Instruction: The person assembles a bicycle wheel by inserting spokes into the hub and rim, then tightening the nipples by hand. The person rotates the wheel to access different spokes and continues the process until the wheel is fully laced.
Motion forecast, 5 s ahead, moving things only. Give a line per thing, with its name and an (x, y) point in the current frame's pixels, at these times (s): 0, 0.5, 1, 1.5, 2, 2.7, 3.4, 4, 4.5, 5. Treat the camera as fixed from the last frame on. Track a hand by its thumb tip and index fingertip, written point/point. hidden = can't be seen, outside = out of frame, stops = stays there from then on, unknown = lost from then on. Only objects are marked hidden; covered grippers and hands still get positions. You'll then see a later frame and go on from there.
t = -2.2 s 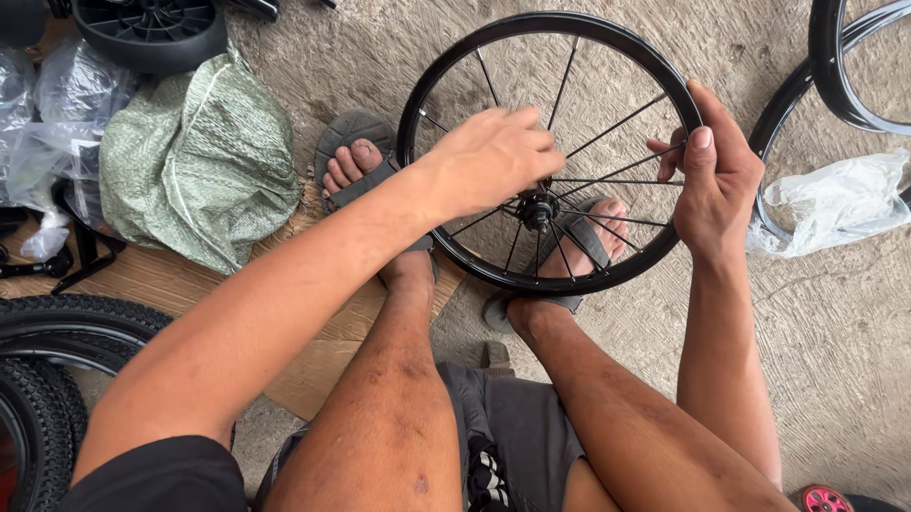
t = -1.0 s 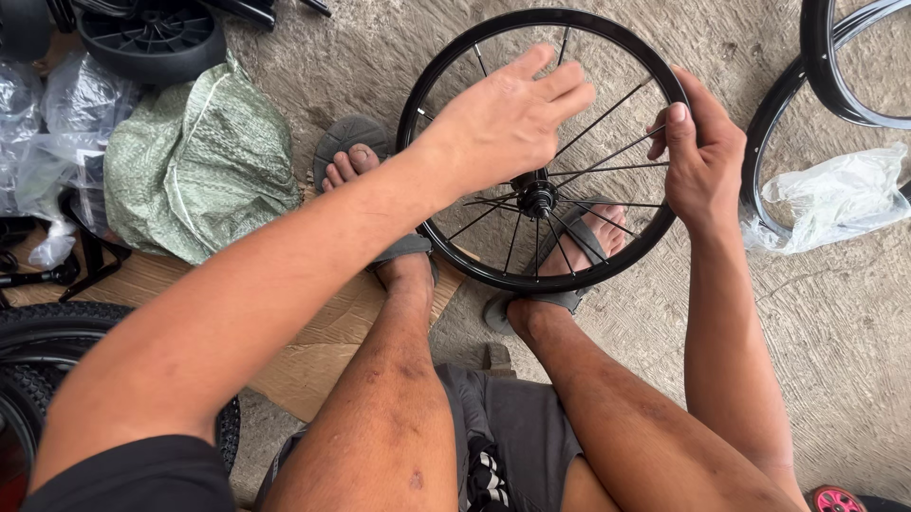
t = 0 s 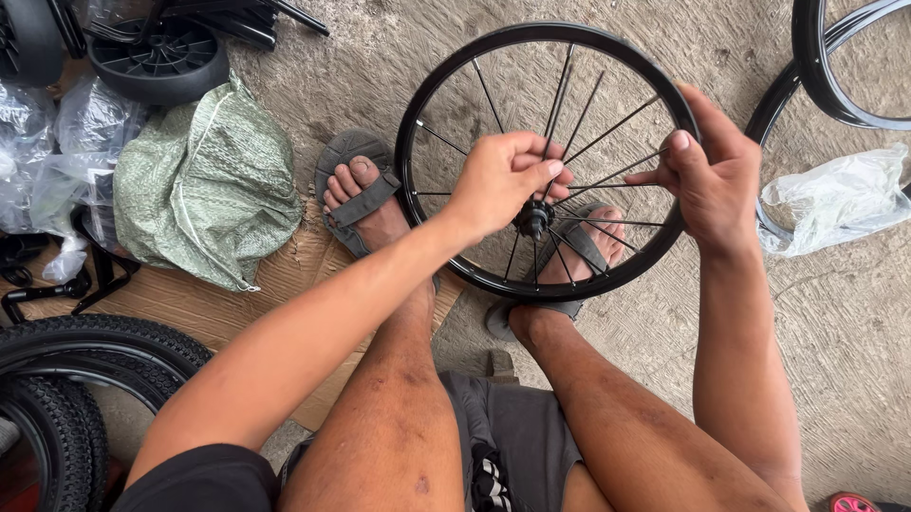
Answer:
black spoked bicycle wheel: (547, 162) (530, 197) (532, 198) (530, 195) (533, 197) (520, 179) (479, 140) (470, 139) stops
left hand: (554, 164)/(561, 156) (563, 199)/(565, 188) (564, 206)/(543, 203) (563, 196)/(537, 196) (567, 196)/(554, 183) (543, 139)/(548, 192) (467, 96)/(490, 142) (455, 101)/(481, 148) (455, 107)/(482, 153) (459, 108)/(485, 155)
right hand: (672, 129)/(670, 84) (669, 180)/(672, 122) (668, 181)/(673, 120) (666, 178)/(673, 116) (669, 179)/(673, 120) (668, 163)/(671, 97) (604, 207)/(620, 186) (600, 203)/(613, 186) (565, 235)/(560, 237) (560, 231)/(558, 228)

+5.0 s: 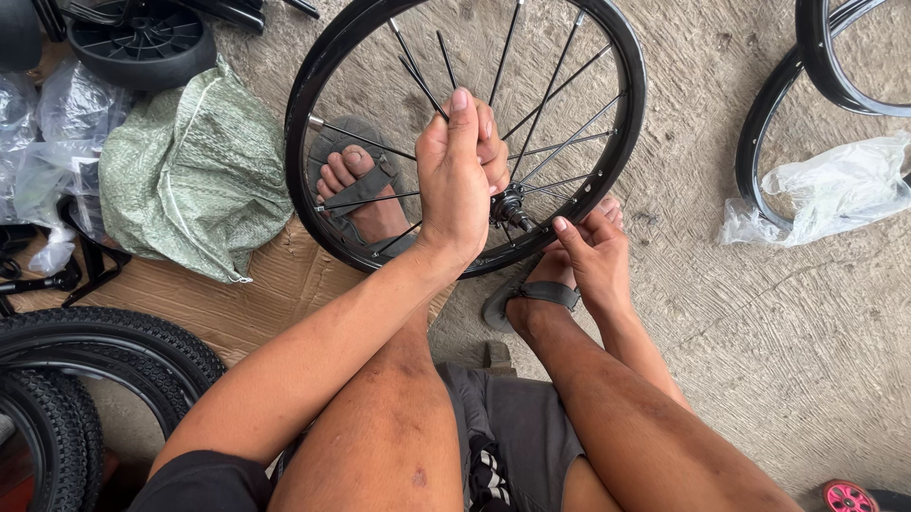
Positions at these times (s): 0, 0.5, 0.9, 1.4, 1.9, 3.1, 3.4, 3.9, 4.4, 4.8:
left hand: (454, 94)/(481, 142) (464, 92)/(486, 142) (466, 93)/(490, 140) (474, 96)/(497, 143) (457, 86)/(485, 135) (453, 85)/(479, 136) (458, 87)/(483, 137) stops
right hand: (558, 221)/(555, 219) (557, 224)/(560, 216) (555, 222)/(558, 228) (554, 222)/(559, 237) (553, 231)/(526, 236) (531, 239)/(526, 242) stops

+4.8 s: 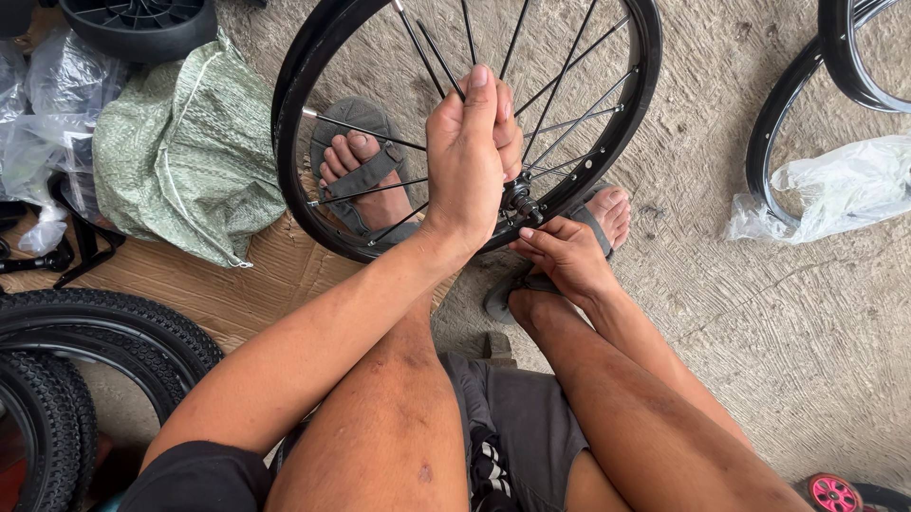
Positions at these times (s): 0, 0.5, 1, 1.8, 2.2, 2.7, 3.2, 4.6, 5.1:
black spoked bicycle wheel: (467, 105) (460, 104) (460, 103) (458, 103) (447, 94) (511, 134) (531, 153) (525, 159) (344, 144)
left hand: (475, 70)/(499, 123) (469, 67)/(494, 121) (466, 66)/(491, 117) (474, 60)/(526, 86) (470, 41)/(517, 61) (503, 84)/(540, 133) (561, 133)/(573, 138) (570, 138)/(578, 135) (422, 117)/(438, 121)
right hand: (529, 230)/(529, 233) (528, 226)/(530, 223) (535, 220)/(548, 202) (531, 224)/(533, 204) (529, 218)/(533, 201) (715, 103)/(728, 35) (704, 128)/(686, 76) (722, 186)/(707, 115) (562, 183)/(557, 109)

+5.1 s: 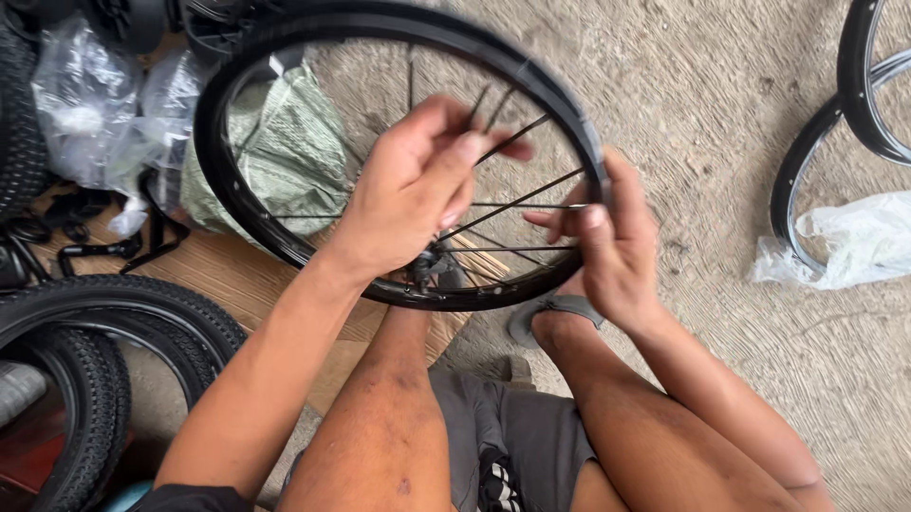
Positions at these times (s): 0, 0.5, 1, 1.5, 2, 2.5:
black spoked bicycle wheel: (403, 156) (357, 149) (300, 160) (280, 202) (426, 190) (444, 204)
left hand: (475, 136)/(488, 141) (370, 110)/(385, 112) (292, 118)/(307, 123) (281, 174)/(289, 170) (453, 124)/(462, 127) (470, 145)/(472, 150)
right hand: (595, 204)/(592, 140) (487, 250)/(496, 224) (479, 334)/(460, 316) (509, 266)/(518, 249) (590, 209)/(569, 190) outside

